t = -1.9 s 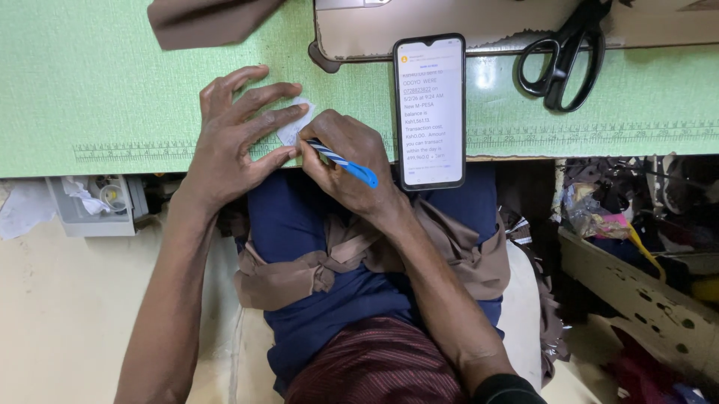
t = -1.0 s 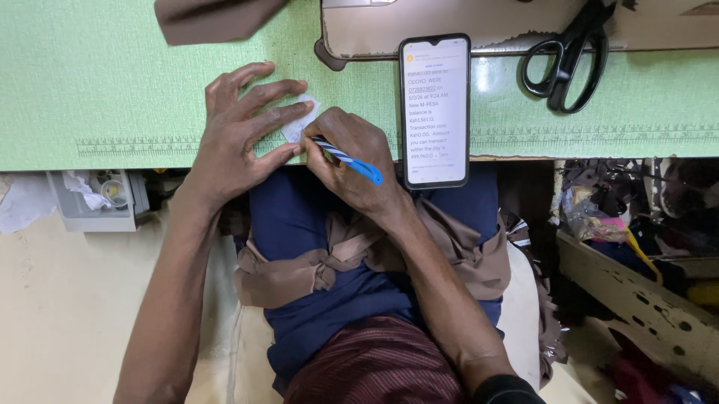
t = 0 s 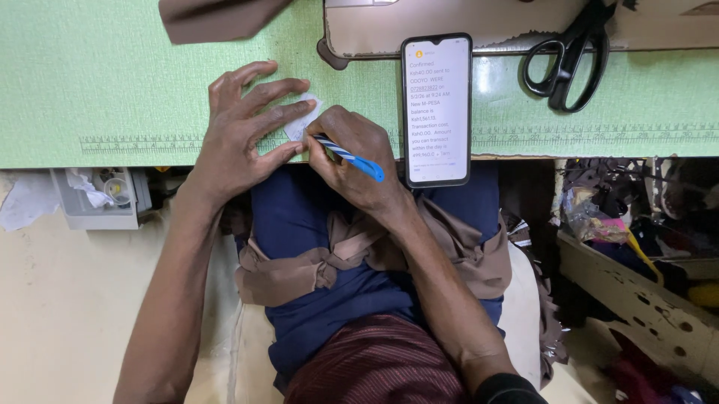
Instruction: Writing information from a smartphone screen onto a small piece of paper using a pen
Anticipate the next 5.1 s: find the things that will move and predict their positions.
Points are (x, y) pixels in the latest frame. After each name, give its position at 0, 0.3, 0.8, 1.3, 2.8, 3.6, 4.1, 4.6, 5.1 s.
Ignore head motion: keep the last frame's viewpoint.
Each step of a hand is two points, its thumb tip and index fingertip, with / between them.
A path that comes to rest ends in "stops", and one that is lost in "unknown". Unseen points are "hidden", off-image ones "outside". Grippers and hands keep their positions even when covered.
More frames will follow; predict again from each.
blue and white striped pen: (348, 157) (350, 157) (353, 156) (362, 140) (360, 144) (357, 144) (356, 143) (356, 143) (366, 133)
blue pen cap: (368, 168) (372, 169) (378, 166) (401, 149) (398, 159) (391, 157) (390, 158) (391, 157) (406, 142)
right hand: (310, 135)/(312, 141) (311, 135)/(313, 140) (313, 135)/(315, 137) (315, 128)/(318, 128) (318, 129)/(318, 128) (313, 129)/(316, 129) (315, 129)/(317, 129) (317, 128)/(317, 128) (320, 124)/(320, 126)

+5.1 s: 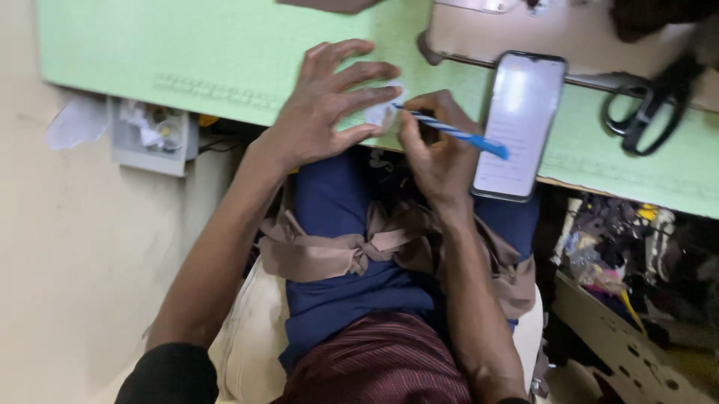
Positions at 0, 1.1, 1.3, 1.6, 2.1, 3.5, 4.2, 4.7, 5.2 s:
blue and white striped pen: (451, 130) (453, 128) (450, 128) (450, 128) (449, 130) (453, 128) (454, 125) (455, 124) (484, 120)
blue pen cap: (490, 147) (493, 144) (490, 144) (490, 145) (487, 146) (490, 148) (492, 145) (491, 147) (537, 140)
left hand: (384, 131)/(402, 92) (383, 128)/(399, 95) (383, 128)/(399, 92) (384, 130)/(399, 92) (385, 133)/(399, 94) (386, 133)/(398, 85) (385, 132)/(399, 89) (386, 134)/(398, 88) (387, 126)/(396, 78)
right hand: (407, 111)/(407, 113) (407, 109)/(407, 113) (405, 108)/(407, 113) (406, 109)/(408, 111) (404, 112)/(407, 114) (408, 104)/(410, 107) (410, 102)/(411, 105) (414, 99)/(417, 102) (439, 92)/(437, 104)

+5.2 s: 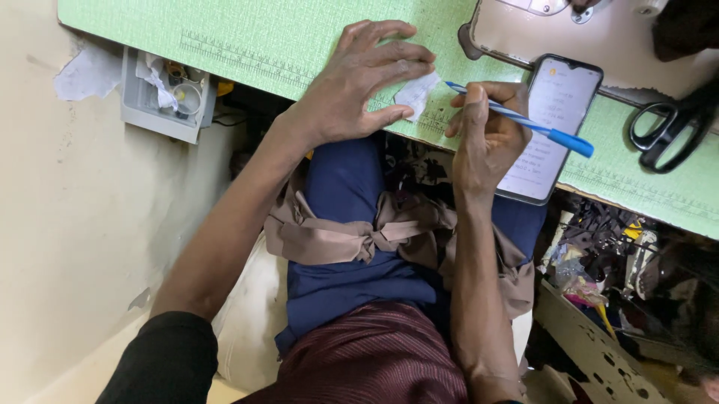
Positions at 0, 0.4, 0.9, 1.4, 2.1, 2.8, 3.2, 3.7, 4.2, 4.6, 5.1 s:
blue and white striped pen: (520, 118) (510, 134) (363, 240) (393, 249) (301, 254) (218, 192) (135, 125) (130, 92) hidden hidden hidden
blue pen cap: (572, 143) (533, 167) (357, 214) (173, 173) (232, 231) (170, 180) (126, 98) (133, 75) hidden hidden hidden
left hand: (416, 114)/(434, 66) (393, 55)/(403, 43) (359, 242)/(383, 201) (144, 164)/(181, 147) (222, 226)/(251, 216) (187, 194)/(223, 159) (137, 154)/(160, 143) (136, 112)/(119, 109) (166, 80)/(124, 55) (164, 141)/(151, 128) (152, 38)/(136, 45)
right hand: (480, 85)/(473, 97) (481, 99)/(464, 90) (350, 258)/(371, 267) (353, 256)/(340, 243) (260, 259)/(276, 244) (249, 226)/(240, 209) (265, 248)/(247, 219) (348, 242)/(344, 227) (363, 230)/(359, 219) (365, 229)/(358, 215) (515, 237)/(505, 222)

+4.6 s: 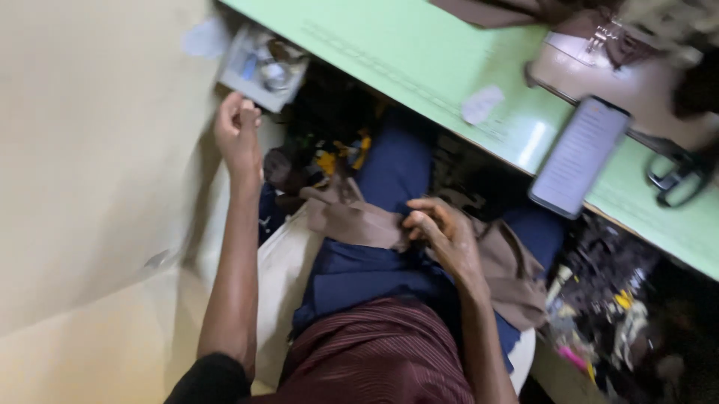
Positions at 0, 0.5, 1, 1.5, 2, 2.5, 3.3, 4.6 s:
small white paper scrap: (482, 104) (482, 104) (482, 104) (482, 104) (494, 119) (491, 137) (260, 37) (276, 81)
black smartphone: (581, 156) (581, 156) (581, 156) (581, 156) (595, 170) (599, 163) (602, 173) (600, 172)
left hand: (249, 107)/(240, 95) (273, 20)/(248, 27) (409, 143)/(414, 131) (463, 108)/(474, 88) (495, 126)/(494, 123) (490, 137)/(490, 135) (264, 41)/(265, 45) (270, 79)/(256, 64)
right hand: (415, 215)/(409, 202) (564, 228)/(554, 216) (587, 227)/(581, 217) (583, 226)/(568, 211) (601, 225)/(567, 215) (597, 229)/(573, 217) (602, 238)/(581, 237) (608, 230)/(573, 217)

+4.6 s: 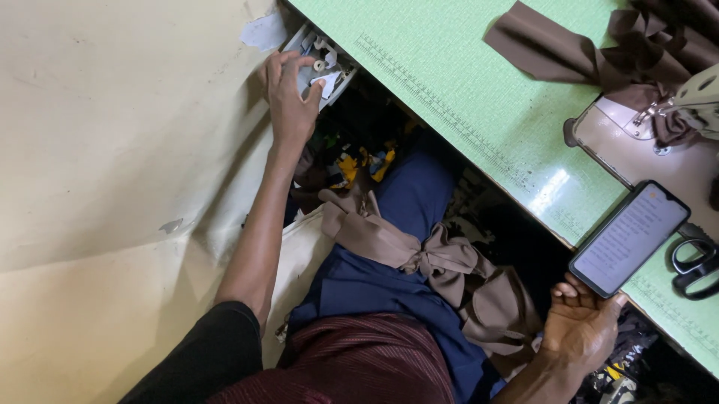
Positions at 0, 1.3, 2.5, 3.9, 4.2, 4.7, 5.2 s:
black smartphone: (629, 239) (626, 242) (567, 239) (530, 226) (531, 231) (536, 239) (545, 238)
left hand: (321, 80)/(312, 64) (312, 105)/(293, 91) (546, 229)/(570, 229) (505, 202)/(564, 229) (505, 200)/(568, 235) (503, 206)/(577, 250) (517, 208)/(586, 257)
right hand: (625, 298)/(590, 277) (616, 299)/(584, 266) (579, 304)/(535, 283) (543, 318)/(540, 303) (540, 327)/(542, 309) (545, 333)/(549, 318) (535, 336)/(533, 303)

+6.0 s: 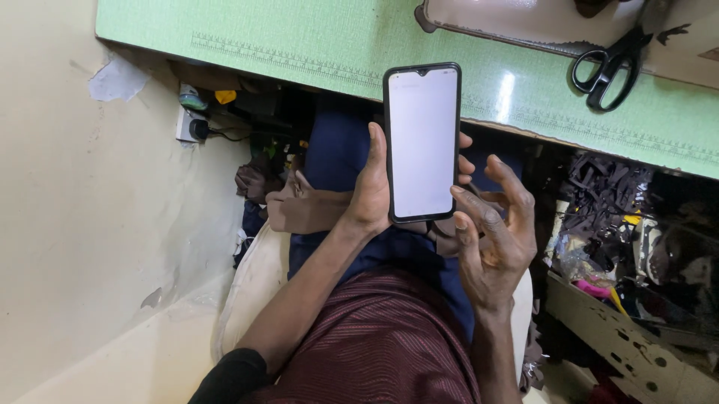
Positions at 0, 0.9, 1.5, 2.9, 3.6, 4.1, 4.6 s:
black smartphone: (422, 143) (440, 164) (437, 165) (447, 175) (447, 194) (446, 199) (447, 202)
left hand: (369, 126)/(465, 140) (389, 146)/(450, 145) (383, 145)/(467, 144) (391, 158)/(488, 170) (390, 182)/(497, 194) (391, 189)/(494, 199) (391, 194)/(493, 201)
right hand: (464, 212)/(457, 190) (456, 179)/(463, 120) (488, 178)/(493, 130) (458, 249)/(502, 178) (460, 268)/(496, 202) (462, 268)/(492, 202) (460, 273)/(490, 207)

